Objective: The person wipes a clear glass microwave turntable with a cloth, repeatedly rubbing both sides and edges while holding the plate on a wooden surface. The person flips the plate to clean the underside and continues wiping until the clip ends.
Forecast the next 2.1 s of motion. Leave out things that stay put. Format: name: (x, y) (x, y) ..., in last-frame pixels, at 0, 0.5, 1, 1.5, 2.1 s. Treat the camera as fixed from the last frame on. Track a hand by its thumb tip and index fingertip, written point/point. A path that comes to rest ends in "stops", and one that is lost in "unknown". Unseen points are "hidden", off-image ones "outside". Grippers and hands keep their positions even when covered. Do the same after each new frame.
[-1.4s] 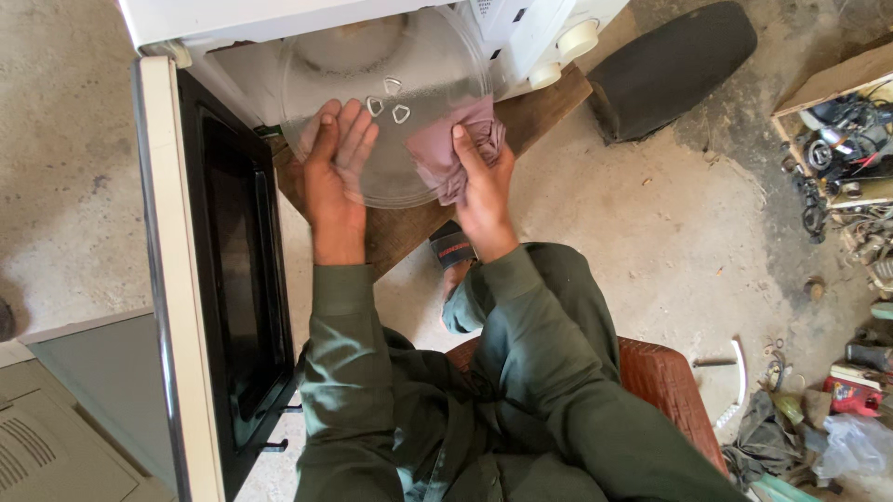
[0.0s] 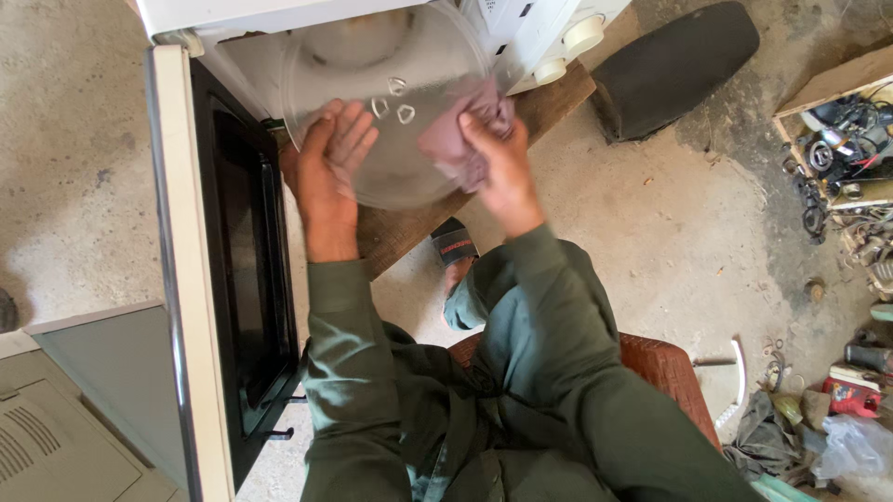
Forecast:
clear glass turntable plate: (393, 102) (395, 101) (401, 101) (418, 132) (409, 120)
pink cloth: (465, 132) (460, 149) (467, 140) (488, 113) (486, 124)
left hand: (326, 116)/(338, 104) (344, 115)/(352, 104) (333, 112)/(347, 99) (349, 119)/(366, 115) (340, 121)/(362, 101)
right hand: (466, 123)/(463, 113) (461, 125)/(463, 119) (472, 122)/(482, 108) (490, 101)/(486, 87) (489, 107)/(479, 101)

